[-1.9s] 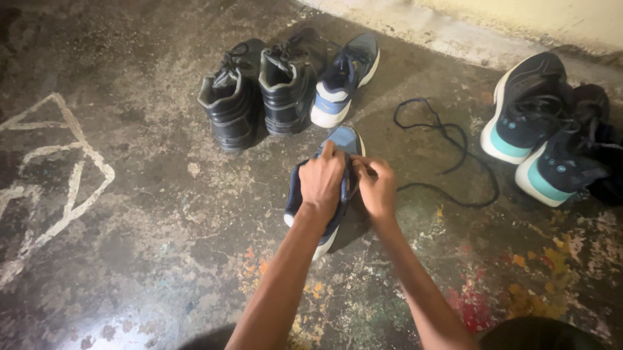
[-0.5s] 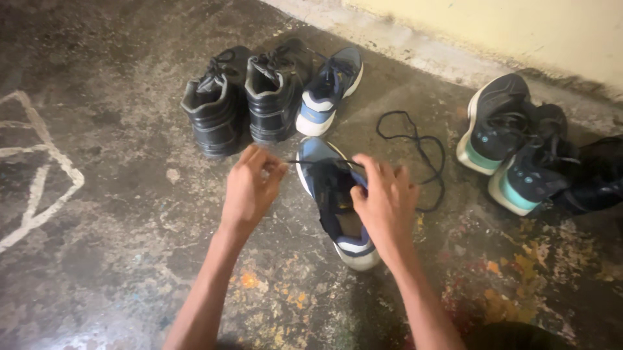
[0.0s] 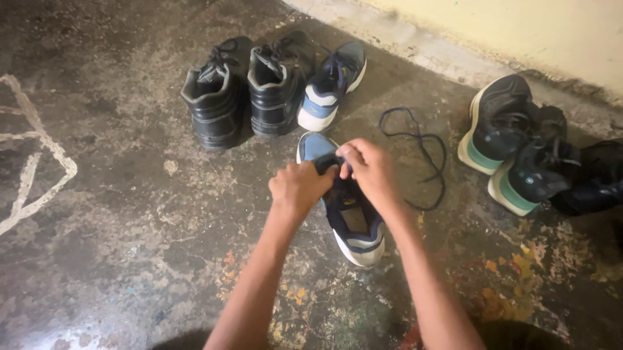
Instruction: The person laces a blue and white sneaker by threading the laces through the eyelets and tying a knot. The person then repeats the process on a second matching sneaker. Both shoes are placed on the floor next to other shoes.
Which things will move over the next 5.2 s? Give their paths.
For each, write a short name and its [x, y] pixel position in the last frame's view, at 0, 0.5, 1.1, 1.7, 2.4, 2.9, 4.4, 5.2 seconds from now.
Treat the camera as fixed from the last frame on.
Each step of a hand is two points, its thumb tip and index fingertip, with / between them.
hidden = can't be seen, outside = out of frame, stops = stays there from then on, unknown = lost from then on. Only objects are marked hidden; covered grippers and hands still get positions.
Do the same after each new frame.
left hand: [334, 168]/[310, 175] [315, 172]/[316, 181] [315, 173]/[315, 179] [324, 173]/[310, 175] [330, 190]/[311, 177] [329, 189]/[318, 170] [261, 171]/[263, 172] [238, 176]/[245, 179]
right hand: [344, 156]/[342, 156] [332, 176]/[327, 172] [331, 174]/[344, 165] [328, 172]/[338, 162] [339, 171]/[331, 166] [343, 180]/[334, 166] [330, 183]/[328, 148] [333, 157]/[335, 151]

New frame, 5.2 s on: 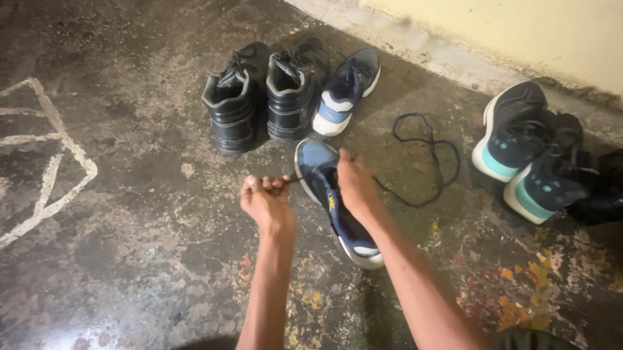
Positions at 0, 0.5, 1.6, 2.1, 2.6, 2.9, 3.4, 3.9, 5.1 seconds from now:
blue and white sneaker: [338, 202] [351, 200] [365, 202] [360, 207] [360, 209] stops
dark navy shoelace: [434, 157] [397, 149] [335, 169] [295, 201] [328, 176] [323, 176] [330, 179] [378, 188] [350, 185]
left hand: [250, 178]/[257, 181] [203, 181]/[190, 165] [237, 177]/[221, 186] [348, 169]/[339, 168] [288, 181]/[284, 174] [195, 186]/[154, 189] [217, 191]/[210, 179] [333, 67]/[330, 57] [358, 163]/[349, 149]
right hand: [343, 161]/[346, 154] [366, 152]/[378, 153] [383, 182]/[391, 145] [365, 180]/[398, 144] [367, 179]/[398, 142] [433, 185]/[437, 160] [419, 189]/[422, 181] [440, 65]/[439, 62] [394, 153]/[388, 153]

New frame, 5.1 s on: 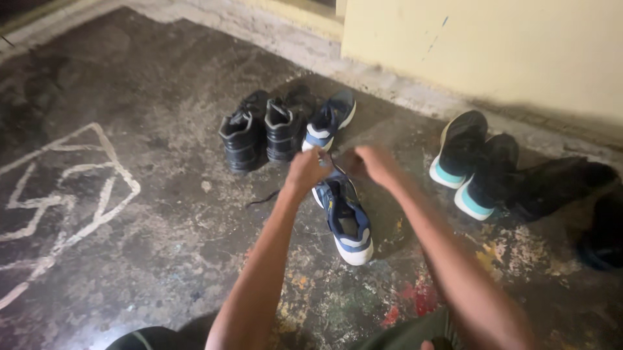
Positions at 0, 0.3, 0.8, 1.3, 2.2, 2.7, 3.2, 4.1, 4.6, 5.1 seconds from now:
blue and white sneaker: [344, 214] [344, 215] [343, 206] [345, 209] [363, 253] [350, 214] [346, 204] [350, 228] stops
dark navy shoelace: [329, 182] [295, 179] [347, 174] [342, 175] [368, 150] [353, 183] [353, 183] [377, 184] [369, 148] [343, 130]
left hand: [330, 163]/[324, 154] [345, 193]/[337, 171] [343, 188]/[342, 170] [319, 113]/[321, 112] outside [349, 178]/[340, 168] [354, 188]/[356, 176] [367, 39]/[365, 38] outside outside/[372, 14]
right hand: [355, 154]/[351, 155] [352, 176]/[353, 173] [372, 167]/[368, 163] [390, 102]/[381, 107] outside [360, 177]/[355, 169] [368, 185]/[375, 191] [417, 26]/[414, 10] outside [393, 16]/outside

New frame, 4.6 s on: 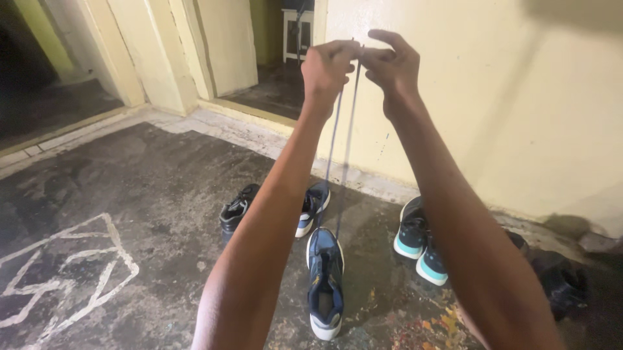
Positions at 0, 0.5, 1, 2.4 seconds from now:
blue and white sneaker: [325, 282] [325, 282] [328, 251] [333, 272]
dark navy shoelace: [341, 204] [323, 194] [337, 230] [343, 209]
left hand: [348, 50]/[356, 47] [339, 106]/[339, 116] [332, 248]/[333, 235] [342, 73]/[346, 64]
right hand: [363, 55]/[371, 34] [351, 118]/[344, 107] [346, 244]/[339, 237] [358, 65]/[353, 56]

